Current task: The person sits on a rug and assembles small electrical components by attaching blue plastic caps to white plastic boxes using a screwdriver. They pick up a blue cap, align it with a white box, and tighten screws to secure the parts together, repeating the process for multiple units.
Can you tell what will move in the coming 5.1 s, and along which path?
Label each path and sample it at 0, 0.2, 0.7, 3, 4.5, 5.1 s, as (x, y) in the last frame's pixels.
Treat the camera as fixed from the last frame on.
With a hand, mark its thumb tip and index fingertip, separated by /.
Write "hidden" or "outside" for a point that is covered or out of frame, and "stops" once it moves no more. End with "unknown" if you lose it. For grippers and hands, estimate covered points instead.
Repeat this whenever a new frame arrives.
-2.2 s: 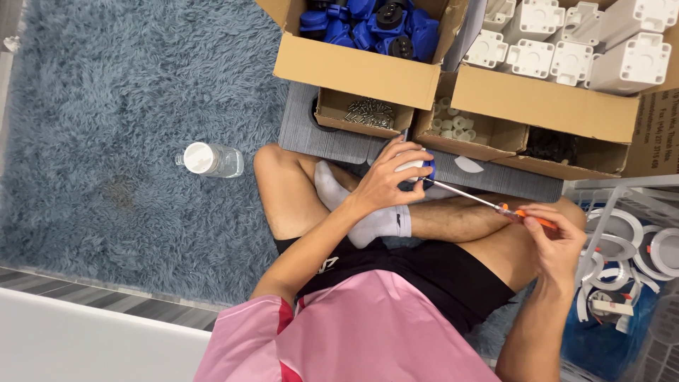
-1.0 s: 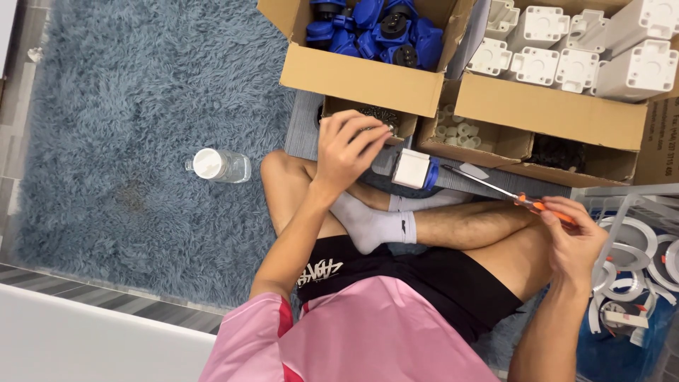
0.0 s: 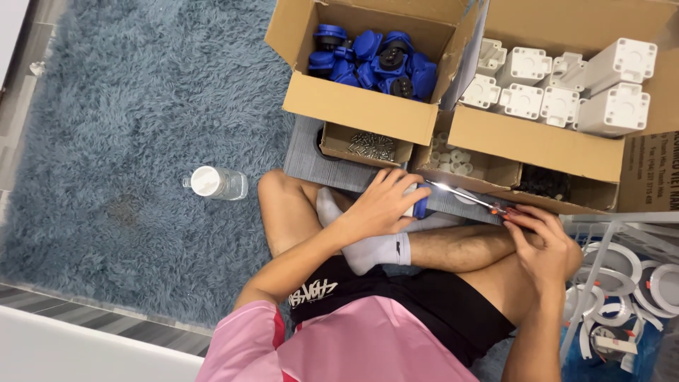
orange-handled screwdriver: (491, 208) (491, 207) (491, 208) (491, 208) (484, 228) (472, 229)
blue socket cap with black back: (421, 201) (416, 199) (419, 203) (145, 206) (365, 202) (385, 192)
left hand: (414, 220)/(427, 192) (416, 218)/(431, 186) (426, 225)/(437, 199) (154, 193)/(161, 190) (360, 191)/(379, 191) (393, 182)/(404, 180)
right hand: (510, 219)/(511, 216) (509, 219)/(511, 217) (461, 220)/(461, 215) (638, 262)/(636, 256) (465, 216)/(457, 203) (453, 214)/(437, 204)

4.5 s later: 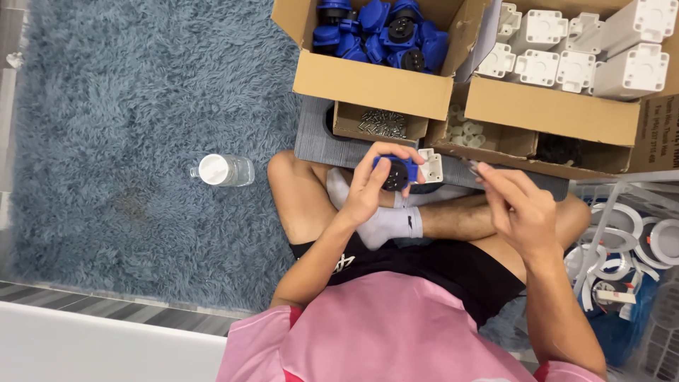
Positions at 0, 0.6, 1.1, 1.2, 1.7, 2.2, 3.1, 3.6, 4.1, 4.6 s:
orange-handled screwdriver: (509, 191) (498, 193) (501, 182) (500, 182) (497, 183) (505, 173) (482, 178) (484, 179) (480, 186) (479, 183)
blue socket cap with black back: (396, 173) (415, 161) (409, 154) (410, 153) (411, 153) (408, 151) (401, 149) (404, 146) (413, 153) (408, 140)
left hand: (387, 163)/(405, 161) (421, 151)/(431, 148) (415, 140)/(426, 141) (414, 140)/(425, 140) (412, 136)/(424, 139) (413, 129)/(421, 143) (398, 130)/(405, 126) (401, 125)/(413, 128) (408, 128)/(423, 137) (403, 119)/(416, 125)
right hand: (488, 181)/(481, 168) (477, 179)/(462, 171) (496, 178)/(461, 164) (499, 182)/(463, 165) (498, 176)/(459, 165) (484, 167)/(449, 162) (463, 168)/(445, 159) (460, 168)/(443, 161) (448, 174)/(435, 164) (453, 175)/(442, 165)

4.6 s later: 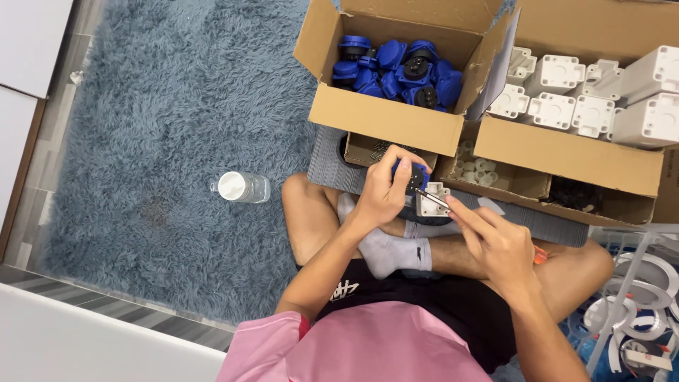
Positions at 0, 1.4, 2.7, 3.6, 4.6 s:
orange-handled screwdriver: (483, 225) (479, 231) (485, 231) (479, 240) (514, 214)
blue socket cap with black back: (412, 177) (421, 189) (424, 197) (427, 198) (421, 205)
left hand: (407, 157)/(421, 163) (414, 165)/(430, 173) (415, 176)/(432, 183) (420, 181)/(430, 185) (419, 203)/(428, 190)
right hand: (457, 214)/(447, 203) (449, 217)/(439, 208) (455, 221)/(455, 221) (452, 229)/(451, 226) (500, 211)/(484, 202)

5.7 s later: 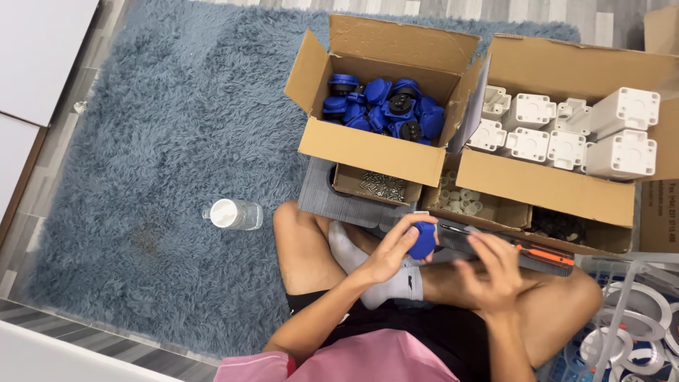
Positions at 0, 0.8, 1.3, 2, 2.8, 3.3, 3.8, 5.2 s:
blue socket cap with black back: (421, 240) (428, 257) (429, 268) (425, 253) (430, 249) stops
left hand: (416, 231)/(436, 222) (420, 241)/(438, 248) (422, 246)/(442, 249) (430, 272)/(437, 231) (428, 268)/(429, 232) (426, 267)/(428, 236) (427, 269)/(429, 234) (424, 271)/(426, 231)
right hand: (454, 259)/(470, 238) (451, 263)/(446, 248) (417, 283)/(439, 258) (436, 272)/(447, 241) (446, 262)/(452, 240) (446, 266)/(450, 244) (447, 268)/(454, 243) (446, 264)/(450, 249)

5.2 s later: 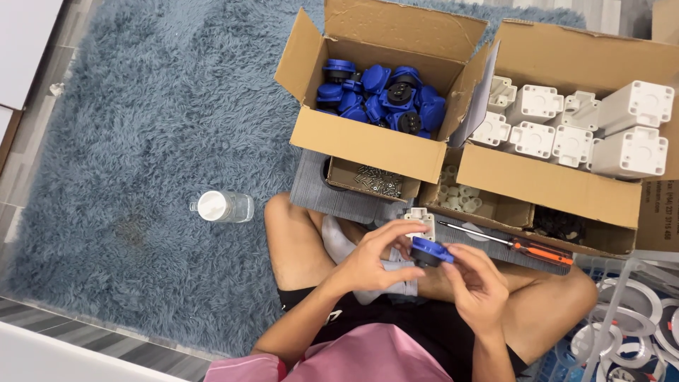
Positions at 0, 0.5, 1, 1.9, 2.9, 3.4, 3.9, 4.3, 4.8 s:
blue socket cap with black back: (430, 253) (429, 256) (427, 256) hidden (374, 122) stops
white plastic box: (420, 222) (420, 222) (420, 222) (420, 222) (409, 231) (417, 258) (405, 266) stops
left hand: (422, 274)/(426, 232) (425, 275)/(428, 236) (414, 262)/(423, 255) (399, 162)/(397, 146) (409, 249)/(403, 245) (407, 281)/(403, 247) (404, 277)/(407, 249) (406, 289)/(408, 251) (401, 275)/(407, 247)
right hand: (444, 265)/(449, 250) (444, 269)/(449, 249) (445, 267)/(446, 247) (435, 260)/(434, 245) (436, 250)/(439, 231) (421, 270)/(438, 238) (418, 288)/(426, 251) (413, 280)/(424, 246) (410, 291)/(417, 265)

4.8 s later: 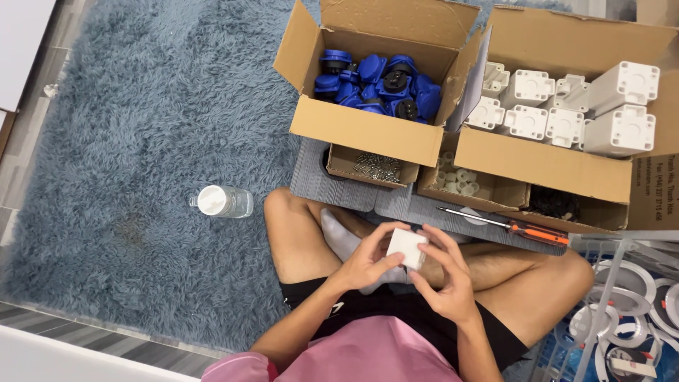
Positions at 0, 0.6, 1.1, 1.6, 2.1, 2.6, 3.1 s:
white plastic box: (407, 249) (414, 249) (415, 249) (406, 250) (407, 247) (407, 247) (411, 235)
left hand: (404, 256)/(409, 230) (406, 262)/(406, 222) (407, 266)/(409, 236) (403, 252)/(408, 224) (407, 270)/(405, 227) (399, 263)/(399, 226) (385, 246)/(378, 223)
right hand: (413, 271)/(419, 245) (413, 266)/(426, 231) (426, 267)/(427, 227) (408, 270)/(415, 237) (411, 259)/(418, 229) (410, 271)/(416, 236) (402, 247)/(404, 219)

